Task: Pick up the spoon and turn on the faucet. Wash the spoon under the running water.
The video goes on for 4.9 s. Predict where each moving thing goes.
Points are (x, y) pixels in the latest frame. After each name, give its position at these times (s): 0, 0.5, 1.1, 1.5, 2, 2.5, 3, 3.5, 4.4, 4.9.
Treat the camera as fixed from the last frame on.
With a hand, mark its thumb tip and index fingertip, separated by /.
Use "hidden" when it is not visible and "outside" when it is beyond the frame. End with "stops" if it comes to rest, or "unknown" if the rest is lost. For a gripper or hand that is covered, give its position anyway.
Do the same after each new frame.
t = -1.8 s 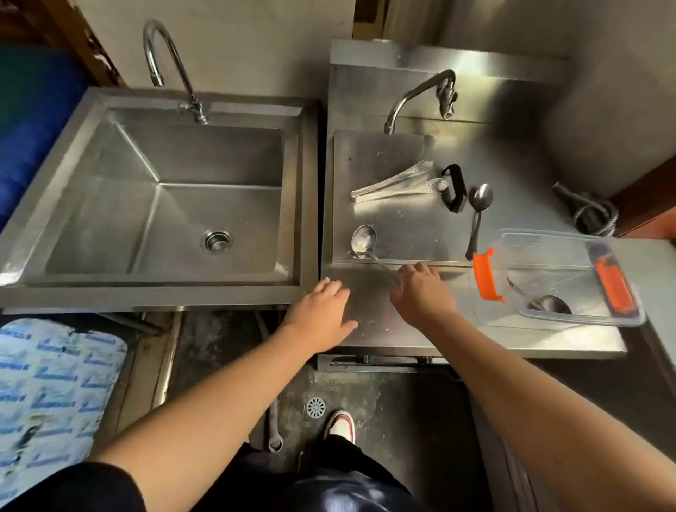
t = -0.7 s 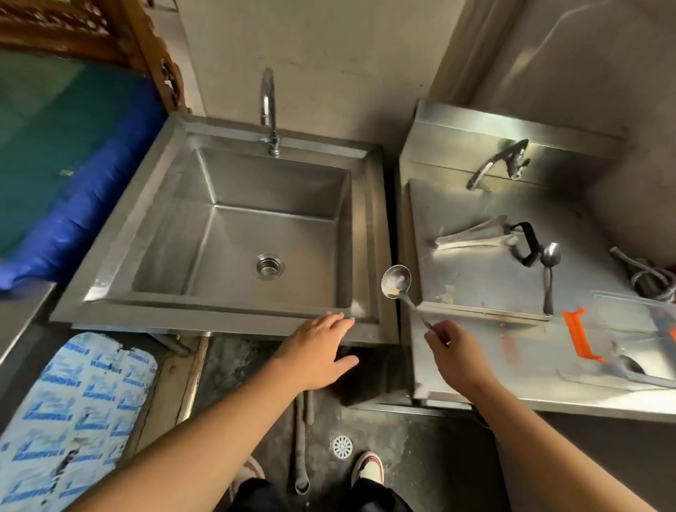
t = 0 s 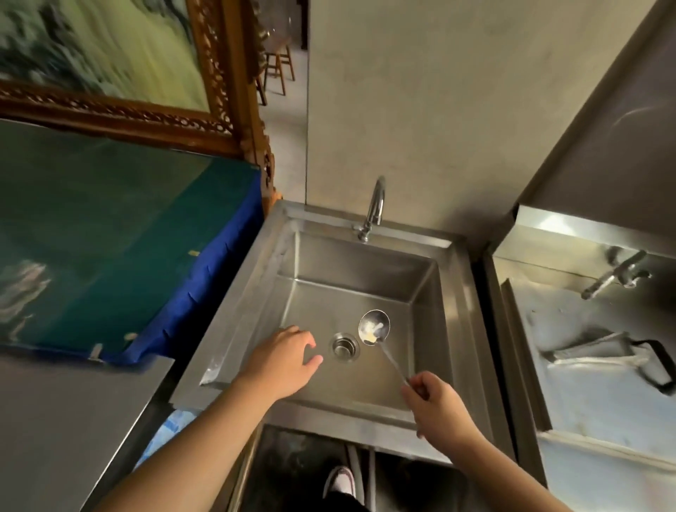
round-bowled steel spoon: (392, 362) (403, 292) (384, 287) (374, 276) (373, 277) (372, 277) (373, 274) (374, 270) (371, 272) (365, 270)
left hand: (322, 354)/(315, 343) (351, 250)/(348, 249) (354, 239)/(354, 225) (355, 237)/(355, 223) (355, 234)/(357, 221) (355, 231)/(354, 225) (355, 228)/(354, 225) (356, 232)/(355, 231) (380, 264)/(369, 250) (369, 249)/(364, 257)
right hand: (404, 390)/(411, 402) (409, 312)/(410, 319) (384, 303)/(386, 306) (373, 289)/(373, 293) (370, 286)/(370, 292) (370, 287)/(370, 292) (371, 283)/(370, 289) (372, 278)/(370, 285) (364, 276)/(363, 280) (358, 272)/(362, 274)

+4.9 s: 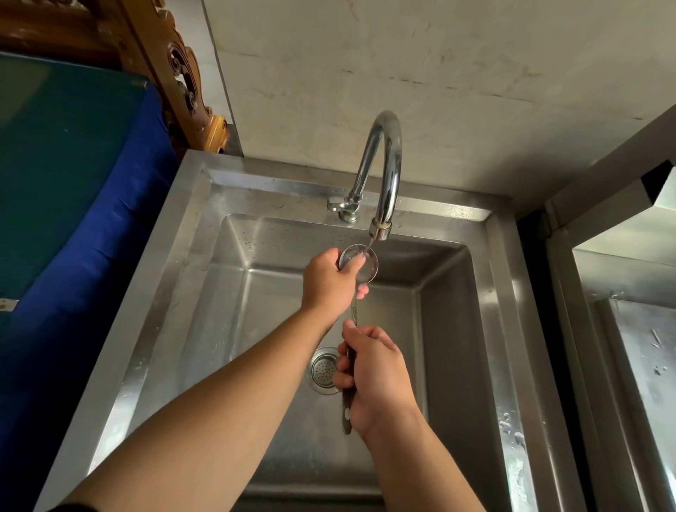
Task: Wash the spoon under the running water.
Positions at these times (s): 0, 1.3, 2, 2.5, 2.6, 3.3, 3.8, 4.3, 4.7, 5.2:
round-bowled steel spoon: (354, 310) (364, 315) (351, 316) (358, 317) (358, 317) (364, 306) (370, 309) (376, 317) (377, 305) (369, 305)
left hand: (359, 257)/(351, 271) (357, 265)/(359, 281) (349, 250)/(345, 285) (374, 277)/(359, 273) (380, 280)/(359, 271) (349, 253)/(357, 257) (362, 248)/(339, 268) (357, 279)/(347, 278) (346, 247)/(352, 264) (377, 269)/(378, 262)
right hand: (342, 328)/(349, 341) (349, 330)/(357, 345) (335, 332)/(345, 349) (343, 340)/(354, 354) (343, 337)/(352, 351) (360, 323)/(344, 332) (369, 327)/(358, 336) (377, 334)/(370, 335) (375, 320)/(370, 320) (368, 325)/(375, 314)

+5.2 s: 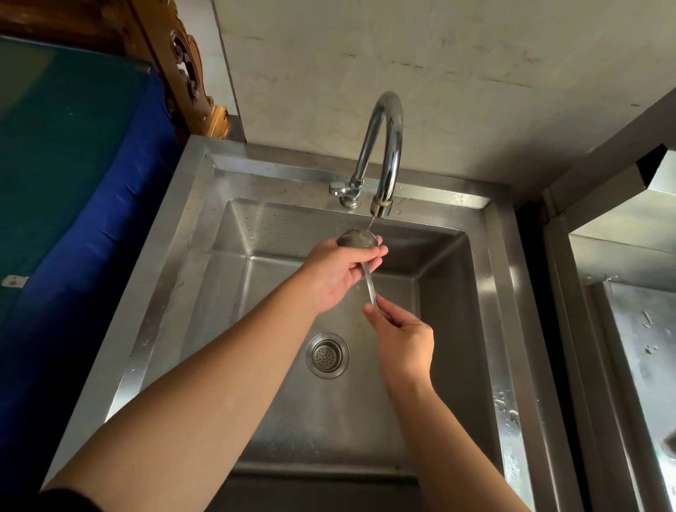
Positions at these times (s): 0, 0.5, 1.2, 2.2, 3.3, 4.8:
round-bowled steel spoon: (370, 285) (373, 290) (373, 287) (365, 290) (376, 286) (408, 314)
left hand: (377, 250)/(379, 244) (370, 226)/(383, 240) (366, 228)/(385, 242) (366, 247)/(371, 250) (368, 243)/(366, 240) (344, 234)/(347, 191)
right hand: (368, 304)/(375, 294) (364, 307)/(371, 298) (368, 305)/(363, 296) (362, 307)/(359, 298) (381, 306)/(386, 332) (405, 333)/(395, 338)

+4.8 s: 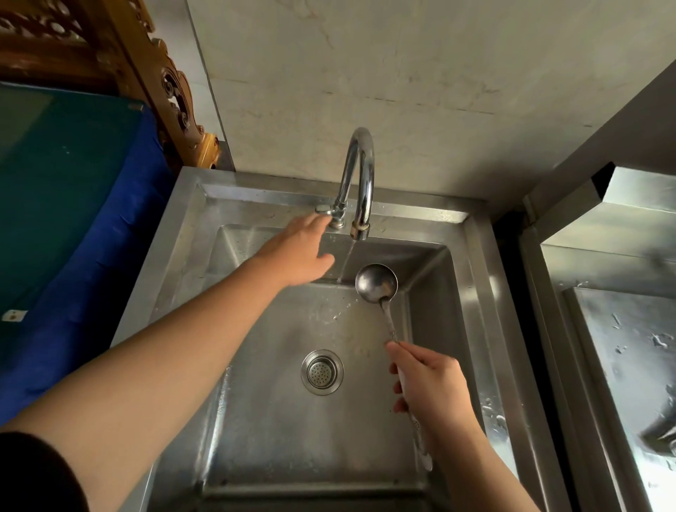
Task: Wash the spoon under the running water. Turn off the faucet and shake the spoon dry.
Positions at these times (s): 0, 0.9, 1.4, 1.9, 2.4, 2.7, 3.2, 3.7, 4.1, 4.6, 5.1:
round-bowled steel spoon: (391, 328) (369, 337) (352, 350) (305, 333) (283, 401) (317, 455) (350, 429) (374, 404) (426, 418) (357, 487) outside
left hand: (329, 255)/(330, 214) (316, 265)/(319, 220) (310, 315)/(311, 303) (267, 431)/(275, 419) (192, 482)/(192, 477) outside outside/(166, 493) outside/(120, 506) unknown
right hand: (389, 346)/(380, 352) (373, 356)/(363, 357) (351, 364)/(347, 368) (287, 358)/(279, 351) (352, 404)/(366, 378) (457, 438)/(461, 442) (464, 438)/(480, 449) (485, 411)/(516, 432) (529, 421)/(565, 436) (503, 456)/(509, 450) outside

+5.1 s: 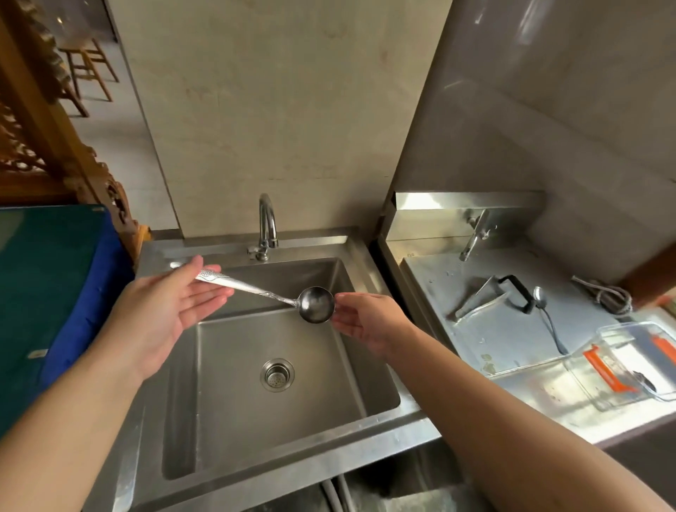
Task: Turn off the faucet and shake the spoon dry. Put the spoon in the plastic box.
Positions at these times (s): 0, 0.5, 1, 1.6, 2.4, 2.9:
round-bowled steel spoon: (268, 295) (399, 319) (637, 360) outside (648, 360) (643, 356)
left hand: (200, 259)/(219, 271) (352, 287)/(365, 297) (604, 337)/(606, 339) (646, 313)/(656, 323) (632, 352)/(619, 353) (616, 344)/(609, 344)
right hand: (337, 303)/(335, 302) (456, 326)/(449, 329) (675, 358)/(672, 360) outside (655, 351)/(649, 363) (657, 351)/(673, 355)

